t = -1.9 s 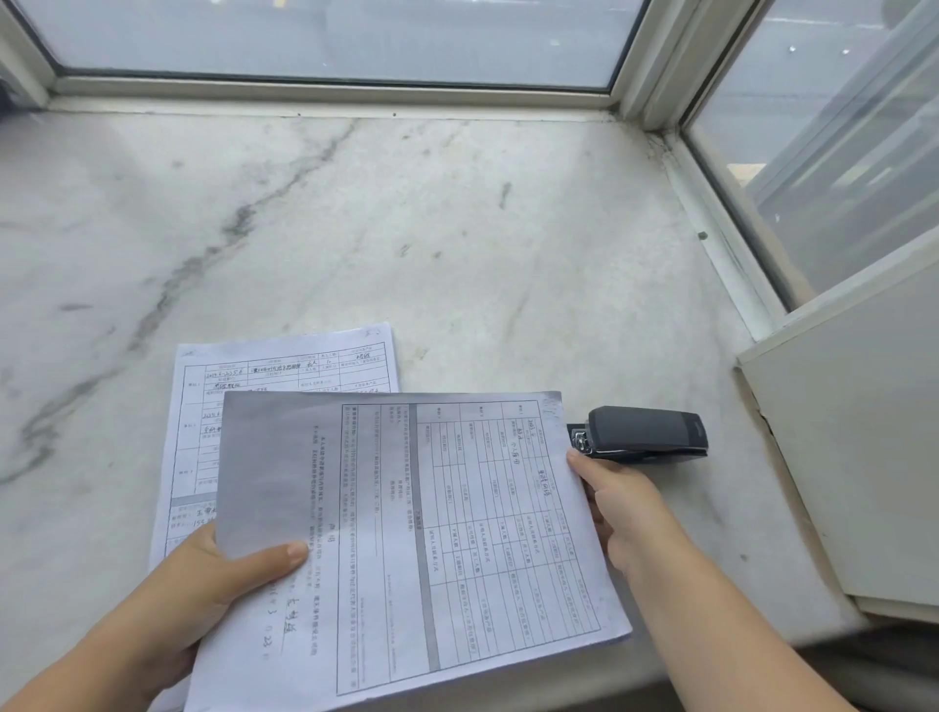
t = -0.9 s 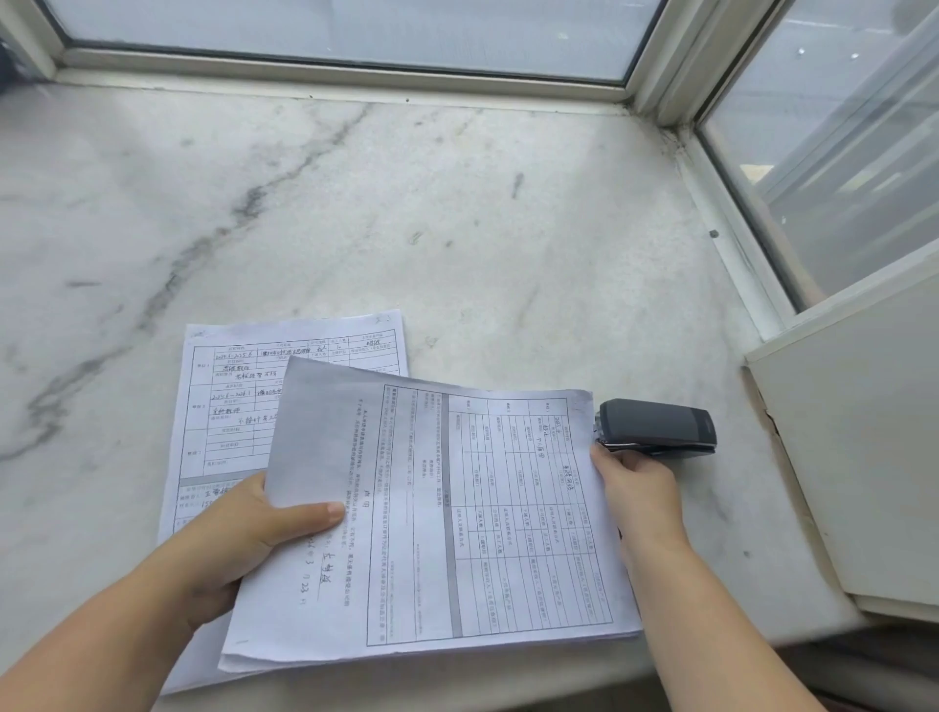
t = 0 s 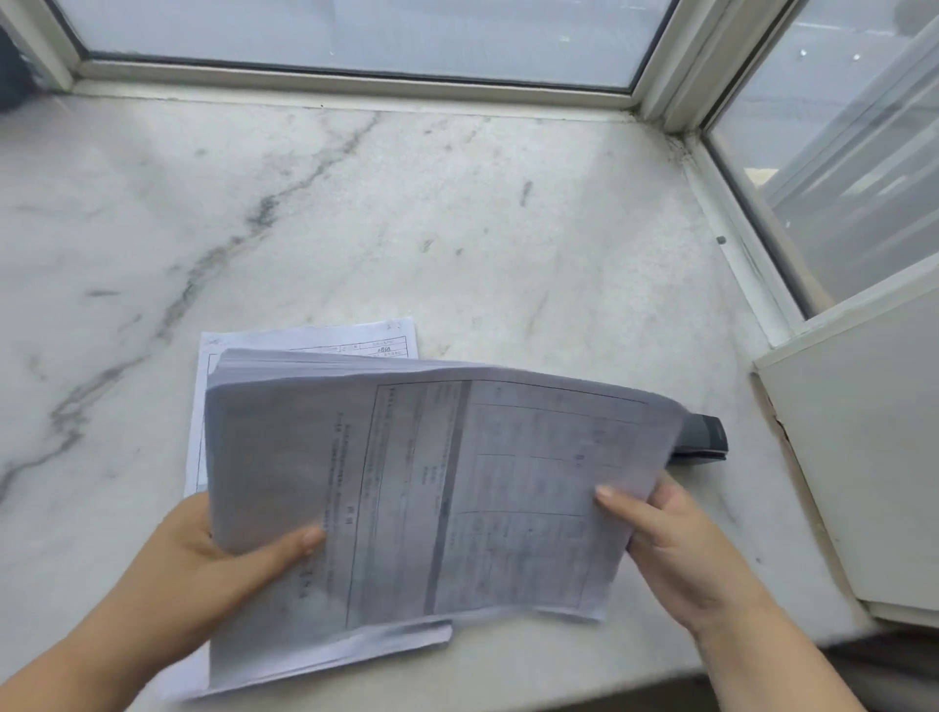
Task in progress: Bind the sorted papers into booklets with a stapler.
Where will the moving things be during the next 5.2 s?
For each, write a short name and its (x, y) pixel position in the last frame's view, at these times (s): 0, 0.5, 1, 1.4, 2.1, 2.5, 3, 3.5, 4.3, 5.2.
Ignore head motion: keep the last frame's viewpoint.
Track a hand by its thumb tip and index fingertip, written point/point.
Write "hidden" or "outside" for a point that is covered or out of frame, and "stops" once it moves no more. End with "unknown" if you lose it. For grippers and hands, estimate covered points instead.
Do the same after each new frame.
stack of printed forms with a darkened corner: (433, 502) (343, 468) (242, 430) (413, 501) (457, 459) (471, 500) (480, 531) (472, 541) (464, 528) (468, 518)
black stapler: (701, 437) (701, 437) (701, 437) (701, 437) (701, 437) (701, 437) (701, 437) (701, 437) (661, 439) (651, 437)

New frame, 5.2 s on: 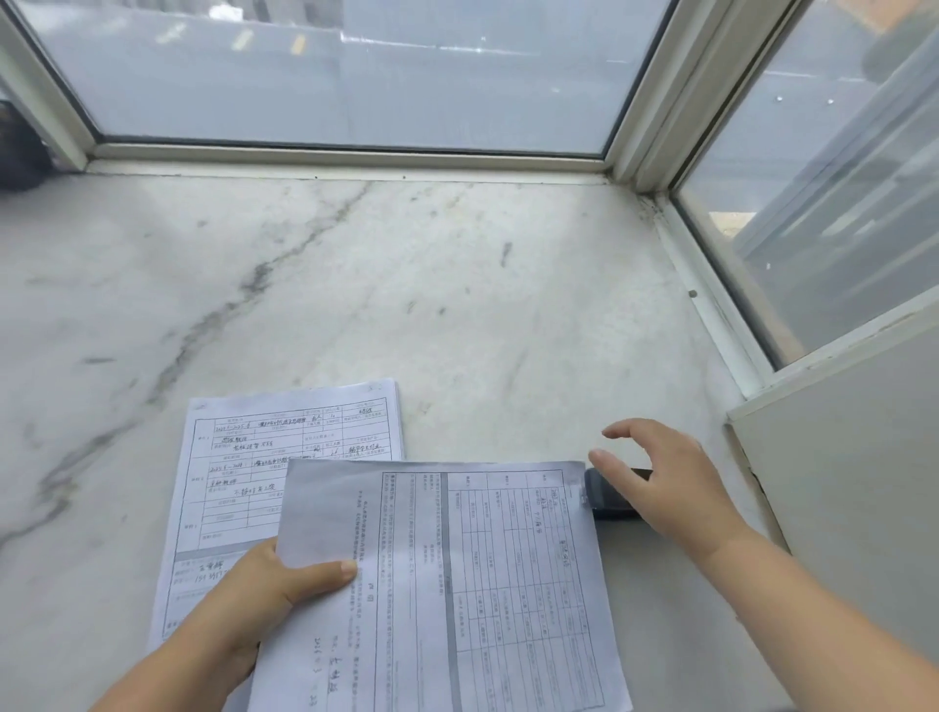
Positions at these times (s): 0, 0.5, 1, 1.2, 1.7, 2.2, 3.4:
stack of printed forms with a darkened corner: (440, 587) (133, 537) outside outside stops
stack of white forms with handwriting: (249, 492) (249, 492) (249, 492) (249, 492) (241, 569) (259, 572) (271, 420)
left hand: (365, 603)/(365, 553) (25, 611)/(98, 559) outside outside (184, 582)/(173, 600) (211, 579)/(170, 563) (185, 464)/(151, 424)
right hand: (591, 447)/(599, 439) (435, 522)/(440, 487) (385, 527)/(391, 505) (397, 522)/(406, 496) (395, 545)/(408, 532) (387, 538)/(409, 523) (407, 437)/(405, 404)

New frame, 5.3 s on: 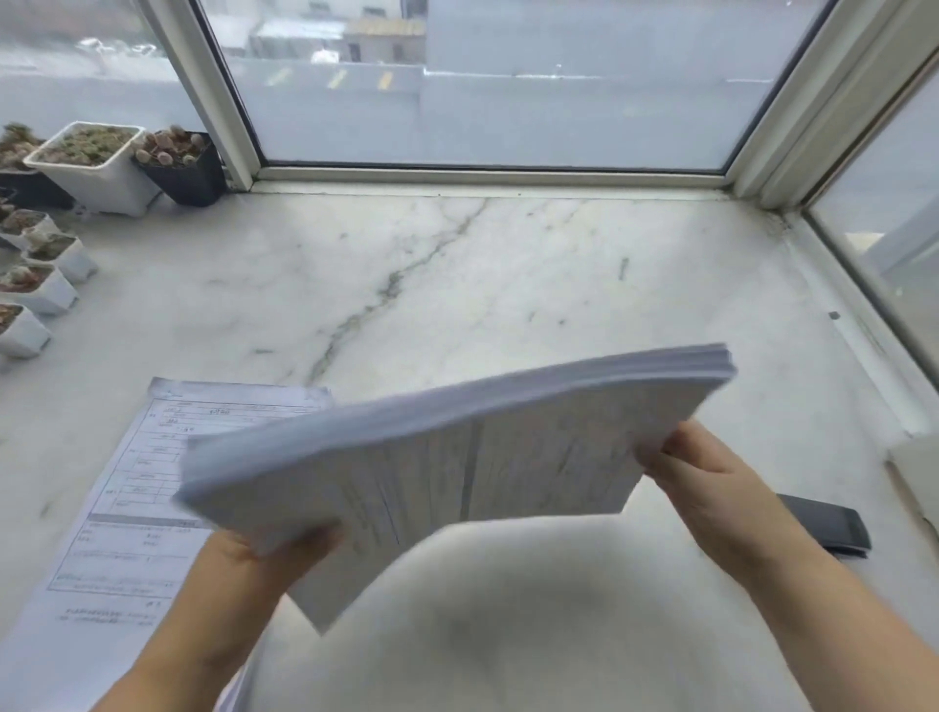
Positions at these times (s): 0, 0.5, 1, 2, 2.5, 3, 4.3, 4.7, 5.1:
stack of white forms with handwriting: (462, 455) (474, 537) (474, 469) (548, 593) (562, 556) (566, 551) (580, 614) (582, 611) (582, 605)
black stapler: (822, 526) (822, 526) (822, 526) (822, 526) (822, 526) (822, 526) (822, 526) (779, 522) (774, 524)

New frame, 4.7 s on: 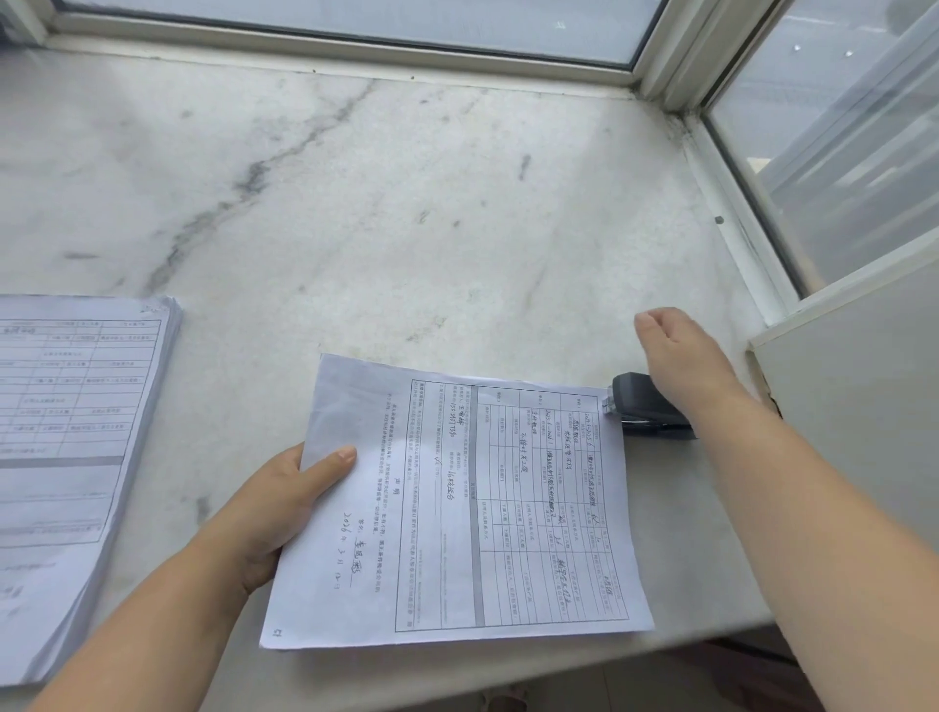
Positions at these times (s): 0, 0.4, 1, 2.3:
stack of white forms with handwriting: (462, 506) (463, 501) (447, 488) (451, 457)
black stapler: (648, 407) (647, 411) (644, 412) (667, 418)
left hand: (356, 451)/(373, 458) (356, 446)/(373, 454) (342, 434)/(362, 441) (367, 411)/(368, 438)
right hand: (638, 314)/(632, 321) (603, 331)/(611, 328) (602, 335)/(612, 327) (611, 343)/(611, 332)

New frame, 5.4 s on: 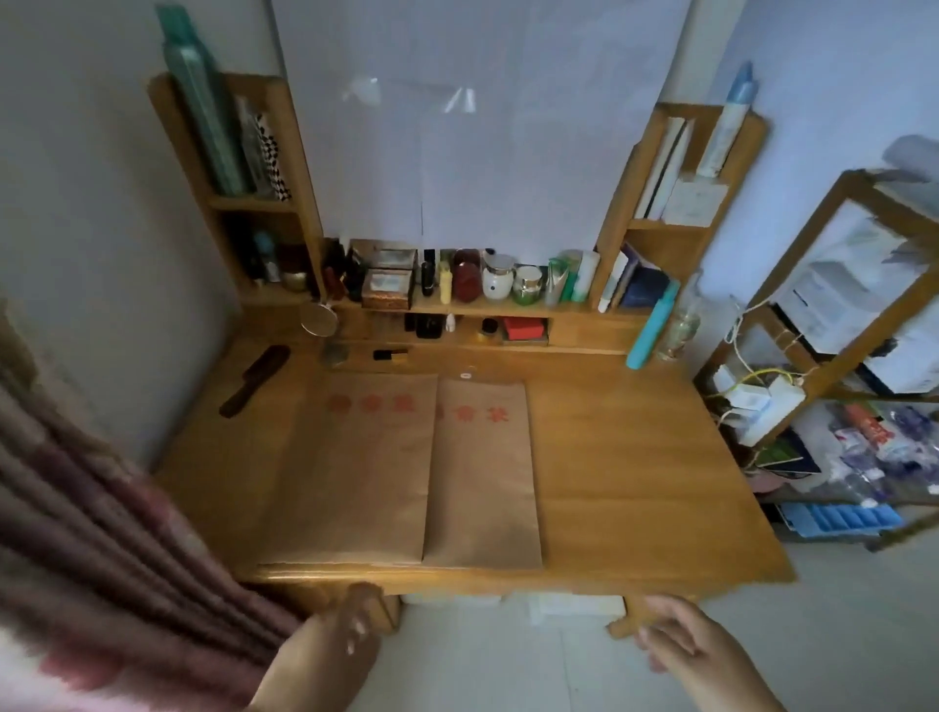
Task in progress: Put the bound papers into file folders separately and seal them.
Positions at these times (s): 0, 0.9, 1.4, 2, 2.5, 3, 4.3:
brown file envelope with red lettering: (357, 467) (416, 439) outside hidden hidden hidden hidden
brown file envelope with red lettering: (481, 473) (491, 440) (392, 645) outside hidden hidden hidden
left hand: (388, 623)/(394, 589) (463, 533)/(469, 523) outside unknown
right hand: (633, 634)/(628, 611) (513, 492)/(503, 486) unknown

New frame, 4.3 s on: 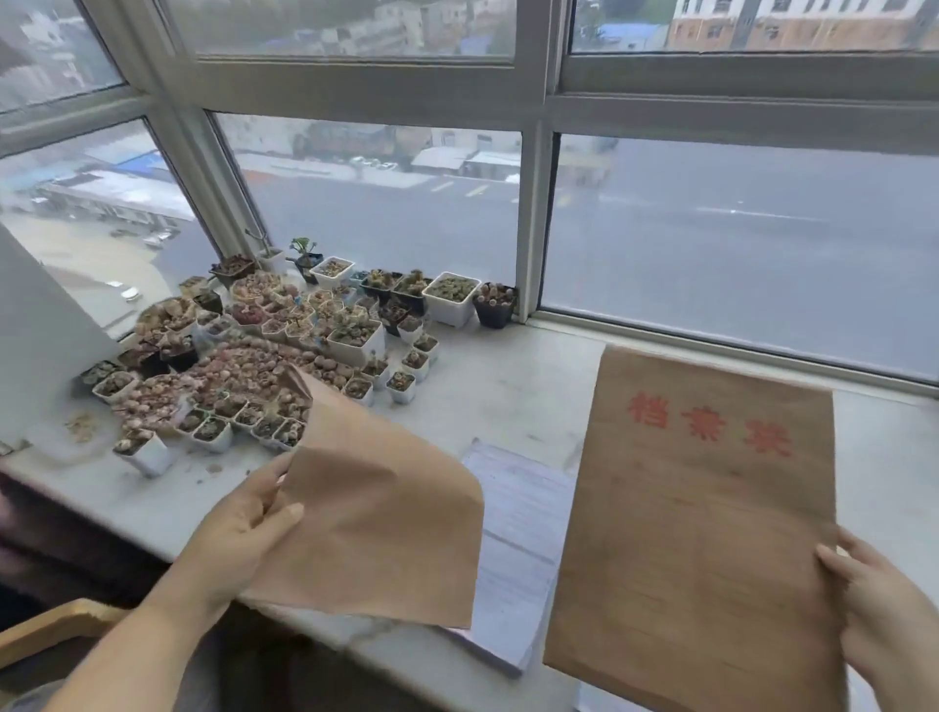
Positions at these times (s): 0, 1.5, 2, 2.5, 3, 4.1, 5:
stack of white forms with handwriting: (605, 702) (605, 702) (605, 702) (741, 673) (741, 669) (743, 675) outside
brown file envelope with red lettering: (701, 543) (617, 571) (546, 556) (547, 556) (544, 564) (559, 566) (565, 564)
brown file envelope with red lettering: (374, 514) (433, 510) stops
left hand: (298, 513)/(313, 459) outside/(706, 627) (617, 662)/(619, 635) (618, 659)/(624, 633) (611, 661)/(625, 637) (644, 644)/(641, 643) (603, 556)/(590, 594)
right hand: (813, 561)/(793, 527) (689, 673)/(680, 631) outside (815, 680)/(829, 692) (819, 666)/(803, 667) (797, 701)/(773, 687) outside

